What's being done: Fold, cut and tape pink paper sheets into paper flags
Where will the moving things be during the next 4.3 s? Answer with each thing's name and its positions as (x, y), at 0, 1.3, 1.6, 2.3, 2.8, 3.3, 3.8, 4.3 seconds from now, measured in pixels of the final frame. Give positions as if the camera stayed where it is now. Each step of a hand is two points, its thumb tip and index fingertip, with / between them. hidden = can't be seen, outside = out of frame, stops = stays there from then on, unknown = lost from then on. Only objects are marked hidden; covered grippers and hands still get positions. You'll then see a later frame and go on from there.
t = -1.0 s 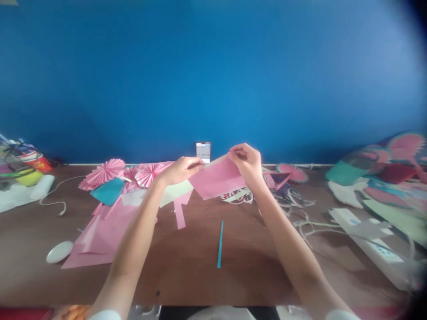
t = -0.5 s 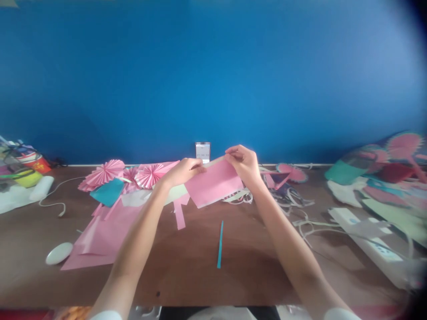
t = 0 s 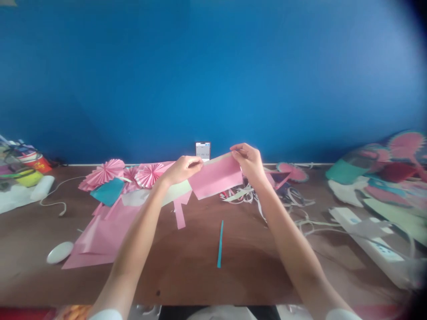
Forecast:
pink paper sheet with pale green edging: (216, 178) (222, 175) (220, 177) (219, 180) (216, 185) (216, 185) (216, 191) (213, 196)
left hand: (204, 165)/(201, 171) (201, 161)/(200, 168) (201, 161)/(200, 167) (196, 162)/(201, 162) (214, 170)/(212, 173) (216, 170)/(211, 175) stops
right hand: (233, 153)/(230, 152) (237, 149)/(236, 146) (232, 151)/(233, 148) (234, 153)/(232, 149) (223, 159)/(219, 158) (220, 164)/(216, 159) stops

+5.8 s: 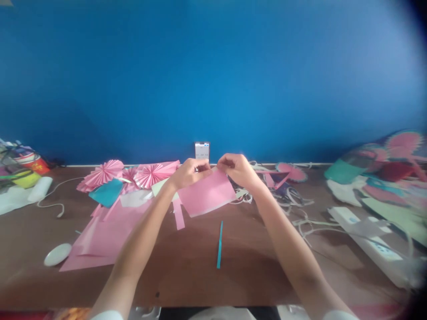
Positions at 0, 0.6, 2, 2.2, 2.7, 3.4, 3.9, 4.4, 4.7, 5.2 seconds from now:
pink paper sheet with pale green edging: (207, 193) (209, 192) (222, 188) (227, 198) (217, 195) (210, 197) (210, 200) stops
left hand: (214, 171)/(208, 176) (212, 168)/(209, 172) (203, 164)/(208, 167) (213, 167)/(213, 172) (212, 168)/(210, 174) stops
right hand: (219, 165)/(219, 169) (218, 162)/(218, 168) (220, 166)/(223, 174) (220, 167)/(222, 173) (217, 165)/(212, 164) (218, 167)/(211, 160) stops

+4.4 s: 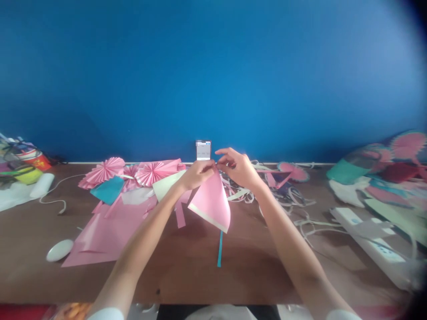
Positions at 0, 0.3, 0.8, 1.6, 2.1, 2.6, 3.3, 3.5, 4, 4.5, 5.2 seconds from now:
pink paper sheet with pale green edging: (211, 201) (212, 201) (212, 202) (216, 190) (205, 173) (196, 165) (195, 208) (195, 212) (209, 212) stops
pale green paper sheet: (169, 186) (169, 186) (169, 186) (169, 186) (169, 186) (169, 186) (169, 186) (169, 186) (179, 185) (184, 174) (193, 155)
black-handled scissors: hidden hidden hidden hidden hidden hidden hidden hidden (231, 176) (232, 177) (233, 165)
white tape backing strip: hidden hidden hidden (222, 163) (231, 157) (261, 161) (237, 167) (229, 169) hidden hidden hidden
left hand: (216, 169)/(211, 175) (215, 170)/(209, 175) (215, 169)/(211, 175) (213, 167)/(209, 173) (196, 153)/(187, 161) (177, 146)/(168, 153) (193, 182)/(191, 182) (194, 188)/(191, 186) (188, 173)/(184, 171) unknown
right hand: (220, 166)/(214, 154) (219, 166)/(214, 154) (220, 165)/(215, 155) (228, 165)/(223, 150) (244, 158)/(242, 149) (272, 158)/(273, 154) (246, 165)/(238, 167) (236, 169)/(230, 170) (238, 179)/(234, 176) (239, 181)/(234, 177) (237, 171)/(233, 165)

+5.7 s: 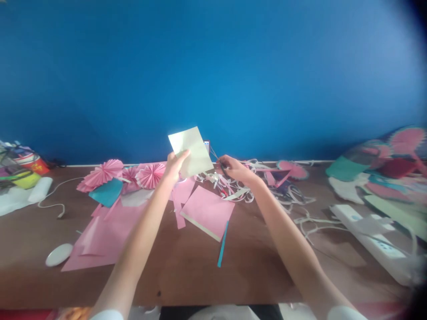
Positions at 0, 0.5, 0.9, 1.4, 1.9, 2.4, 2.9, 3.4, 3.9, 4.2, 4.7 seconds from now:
pale green paper sheet: (191, 152) (202, 159) (198, 150) (190, 141) (193, 143) (192, 140) (188, 139) (188, 139) (188, 139) (194, 142) (202, 146)
black-handled scissors: (220, 163) (223, 154) (224, 154) (222, 164) (218, 160) (218, 159) (216, 158) (216, 159) (216, 159) (218, 159) (221, 160)
left hand: (191, 151)/(188, 151) (203, 158)/(189, 141) (200, 156)/(197, 147) (194, 152)/(184, 136) (198, 154)/(186, 136) (197, 153)/(185, 135) (194, 153)/(183, 134) (194, 152)/(182, 134) (194, 153)/(183, 134) (199, 156)/(189, 135) (204, 160)/(195, 139)
right hand: (218, 171)/(217, 164) (218, 159)/(222, 152) (220, 161)/(219, 155) (221, 173)/(218, 166) (218, 171)/(216, 165) (217, 170)/(216, 165) (216, 169)/(215, 163) (215, 169)/(214, 163) (214, 168)/(213, 163) (216, 168)/(216, 165) (216, 167)/(218, 164)

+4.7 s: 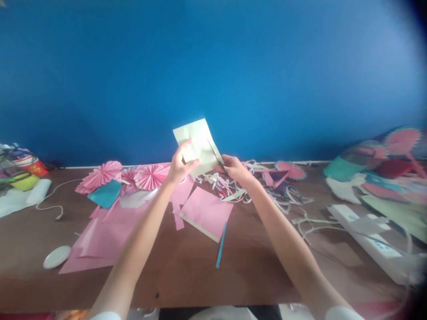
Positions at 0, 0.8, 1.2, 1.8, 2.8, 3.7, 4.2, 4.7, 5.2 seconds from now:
pale green paper sheet: (197, 148) (192, 148) (192, 151) (195, 155) (198, 157) (207, 163) (208, 164) (206, 163) (171, 176)
left hand: (202, 162)/(193, 141) (197, 160)/(187, 137) (190, 152)/(187, 139) (198, 158)/(192, 140) (200, 159)/(195, 140) (208, 166)/(204, 145) (208, 167)/(204, 146) (205, 165)/(203, 145) (177, 169)/(179, 162)

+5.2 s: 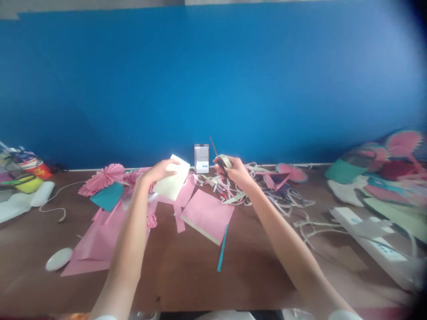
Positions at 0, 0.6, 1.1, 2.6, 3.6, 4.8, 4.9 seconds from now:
pink paper sheet with pale green edging: (207, 216) (207, 216) (207, 216) (207, 216) (200, 208) (180, 195) (179, 194)
pale green paper sheet: (172, 179) (168, 188) (168, 188) (168, 188) hidden hidden hidden
black-handled scissors: (218, 159) (207, 177) (223, 182) hidden hidden hidden hidden
pale green paper strip: (226, 161) (216, 174) (199, 156) (205, 178) (221, 169) (232, 189) (232, 189)
left hand: (177, 172)/(180, 165) (205, 174)/(209, 180) (188, 161)/(187, 165) (204, 186)/(203, 189) (192, 189)/(192, 188) (182, 171)/(183, 169) (181, 171)/(182, 168)
right hand: (214, 167)/(214, 164) (209, 188)/(204, 184) (225, 186)/(218, 177) (207, 183)/(210, 186) (220, 168)/(220, 170) (220, 184)/(221, 188) (221, 181)/(222, 185)

